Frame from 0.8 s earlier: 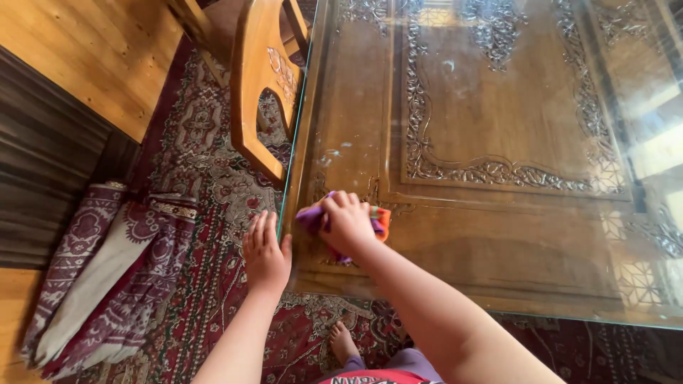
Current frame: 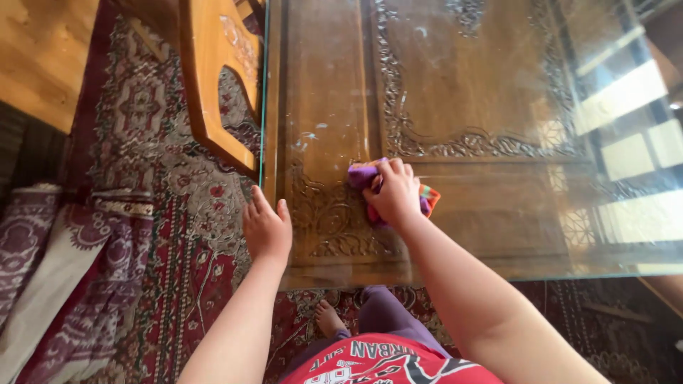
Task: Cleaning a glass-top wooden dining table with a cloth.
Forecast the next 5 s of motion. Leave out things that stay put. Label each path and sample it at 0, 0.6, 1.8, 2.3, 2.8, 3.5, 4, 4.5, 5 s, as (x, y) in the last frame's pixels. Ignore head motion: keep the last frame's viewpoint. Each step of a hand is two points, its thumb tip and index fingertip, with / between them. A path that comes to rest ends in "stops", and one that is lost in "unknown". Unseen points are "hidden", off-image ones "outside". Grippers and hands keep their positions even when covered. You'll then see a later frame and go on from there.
purple and orange cloth: (392, 194) (333, 140) (356, 169) (356, 179) (366, 205) (347, 108) (291, 161) (324, 194) (320, 127)
left hand: (281, 200)/(251, 186) (283, 197)/(250, 182) (281, 200)/(253, 187) (284, 197)/(253, 185) (283, 199)/(251, 186) (282, 196)/(249, 182) (277, 202)/(254, 186) (267, 206)/(246, 187) (273, 202)/(250, 187)
right hand: (366, 193)/(376, 170) (310, 143)/(316, 118) (333, 174)/(335, 151) (337, 177)/(339, 159) (345, 204)/(344, 184) (323, 103)/(332, 86) (275, 165)/(271, 148) (305, 198)/(299, 176) (299, 131)/(297, 105)

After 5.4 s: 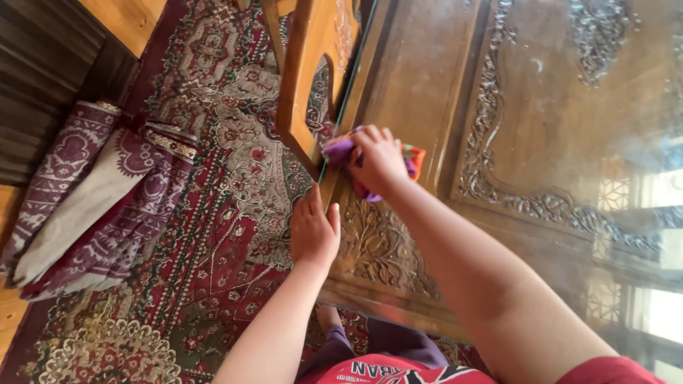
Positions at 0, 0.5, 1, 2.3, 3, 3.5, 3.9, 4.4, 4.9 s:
purple and orange cloth: (372, 163) (380, 242) (419, 197) (417, 245) (421, 161) (372, 159) (366, 215) (377, 167) (377, 128)
right hand: (354, 166)/(355, 140) (358, 248)/(355, 224) (392, 195)/(405, 171) (391, 241)/(401, 217) (396, 153)/(412, 132) (346, 159)/(357, 134) (346, 215)/(346, 191) (356, 156)/(359, 142) (355, 124)/(362, 103)

